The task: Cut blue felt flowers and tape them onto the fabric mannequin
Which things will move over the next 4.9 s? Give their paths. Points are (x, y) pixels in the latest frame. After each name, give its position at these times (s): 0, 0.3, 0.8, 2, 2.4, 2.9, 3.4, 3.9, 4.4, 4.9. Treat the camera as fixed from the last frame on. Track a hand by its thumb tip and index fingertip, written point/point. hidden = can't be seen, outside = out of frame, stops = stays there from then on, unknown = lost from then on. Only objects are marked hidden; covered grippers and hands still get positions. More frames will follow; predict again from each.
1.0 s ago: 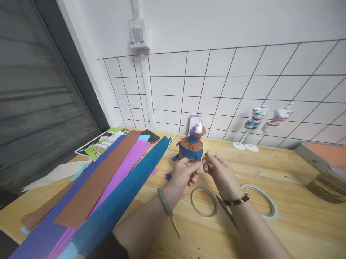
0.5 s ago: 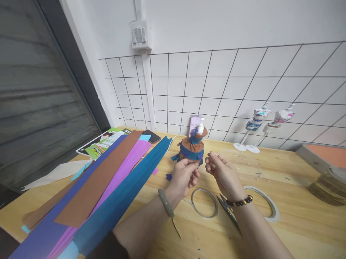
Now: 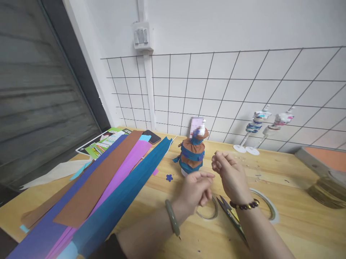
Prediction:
left hand: (213, 179)/(213, 178) (212, 190)/(207, 203) (210, 200)/(192, 208) (193, 166)/(187, 167) (191, 165)/(184, 169) (187, 164)/(180, 173) (193, 172)/(194, 170) (198, 178)/(201, 176) (195, 176)/(197, 175) (177, 160)/(178, 175)
right hand: (217, 153)/(215, 159) (217, 138)/(216, 133) (198, 125)/(197, 127) (191, 128)/(194, 131) (191, 129)/(194, 131) (192, 129)/(195, 131) (196, 126)/(200, 128) (197, 123)/(200, 120) (208, 130)/(214, 119) (219, 194)/(227, 207)

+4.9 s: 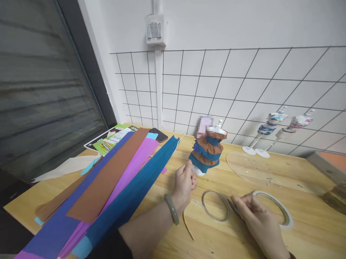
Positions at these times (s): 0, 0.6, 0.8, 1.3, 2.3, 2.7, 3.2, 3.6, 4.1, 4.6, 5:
thin, nearly empty tape roll: (216, 206) (217, 204) (222, 199) (230, 196) (226, 193) stops
left hand: (190, 159)/(191, 175) (198, 180)/(189, 190) (200, 177)/(197, 193) (212, 198)/(210, 203) (217, 207)/(218, 212) (220, 216)/(220, 220) (216, 200)/(214, 202) (226, 211)/(221, 211) (223, 209)/(218, 201) (220, 206)/(218, 204) (220, 206)/(220, 206)
right hand: (234, 196)/(242, 209) (218, 218)/(213, 221) (223, 214)/(218, 215) (227, 209)/(223, 207) (222, 206)/(218, 204) (223, 202)/(220, 201) (236, 204)/(234, 205) (225, 212)/(219, 208) (227, 205)/(224, 210) (227, 208)/(217, 202) (224, 207)/(218, 200)

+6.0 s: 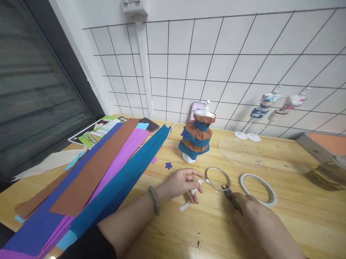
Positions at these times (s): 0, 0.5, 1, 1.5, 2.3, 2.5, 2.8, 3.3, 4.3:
yellow and green thread snips: (234, 201) (230, 206) (216, 193) (213, 194) (214, 196) (215, 195) (213, 191) (213, 201) (208, 242)
left hand: (202, 185)/(204, 179) (203, 184)/(204, 179) (206, 190)/(208, 184) (206, 193)/(211, 186) (205, 193)/(209, 181) (204, 191)/(206, 175) (204, 188)/(202, 167) (204, 187)/(201, 167) (200, 185)/(197, 164)
right hand: (243, 209)/(235, 207) (232, 203)/(226, 209) (215, 198)/(204, 186) (211, 196)/(201, 185) (211, 197)/(201, 191) (212, 197)/(202, 189) (212, 194)/(203, 193) (211, 203)/(213, 203) (207, 223)/(219, 237)

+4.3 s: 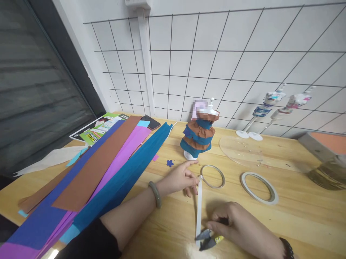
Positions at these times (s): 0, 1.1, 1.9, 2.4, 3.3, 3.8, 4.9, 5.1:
yellow and green thread snips: (210, 238) (213, 228) stops
left hand: (202, 182)/(199, 162) (206, 184)/(217, 186) (206, 182)/(213, 180) (211, 184)/(203, 194) (208, 184)/(214, 191) (210, 185)/(216, 193) (207, 145)/(200, 149) (205, 146)/(199, 150)
right hand: (209, 220)/(220, 233) (219, 194)/(217, 182) (221, 197)/(216, 193) (220, 196)/(209, 186) (219, 191)/(212, 186) (220, 193)/(211, 185) (220, 185)/(219, 180) (222, 180)/(220, 178)

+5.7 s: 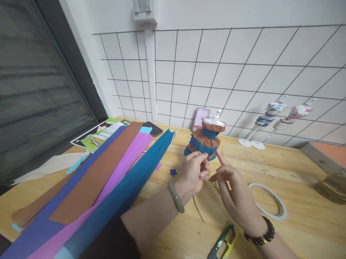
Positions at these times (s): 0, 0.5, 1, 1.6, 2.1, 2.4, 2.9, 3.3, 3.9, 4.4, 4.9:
blue felt flower cutout: (173, 172) (173, 172) (173, 172) (173, 172) (173, 172) (173, 172) (173, 172) (173, 172) (174, 172) (174, 172) (183, 173)
left hand: (210, 154)/(205, 161) (211, 155)/(206, 163) (213, 154)/(206, 164) (211, 154)/(204, 164) (208, 154)/(204, 159) (203, 153)/(199, 160) (203, 154)/(199, 160) (204, 155)/(199, 160) (184, 153)/(184, 154) (176, 172)/(174, 171) (184, 172)/(181, 171)
right hand: (219, 177)/(217, 177) (216, 176)/(209, 171) (215, 176)/(208, 171) (220, 171)/(224, 170) (216, 172)/(217, 164) (217, 171)/(217, 159) (217, 170)/(217, 161) (222, 168)/(224, 155) (230, 165)/(231, 167) (197, 187)/(201, 208) (191, 187)/(191, 186)

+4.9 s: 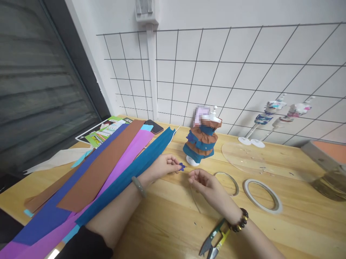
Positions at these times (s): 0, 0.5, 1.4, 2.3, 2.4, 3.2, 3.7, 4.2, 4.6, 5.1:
blue felt flower cutout: (182, 167) (188, 178) (185, 183) (184, 180) (183, 180) (188, 185) (186, 188) (187, 186) stops
left hand: (182, 167)/(179, 165) (190, 179)/(191, 171) (188, 177)/(189, 172) (184, 176)/(182, 170) (184, 176)/(183, 170) (188, 185)/(194, 171) (189, 187)/(194, 172) (189, 186)/(194, 169) (188, 188)/(195, 171) (188, 189)/(195, 172)
right hand: (188, 179)/(189, 179) (190, 176)/(189, 169) (189, 181)/(187, 170) (190, 182)/(186, 182) (189, 183)/(185, 182) (192, 178)/(189, 171) (191, 179)/(188, 173) (191, 179)/(189, 173) (188, 183)/(187, 174) (187, 184)/(185, 176)

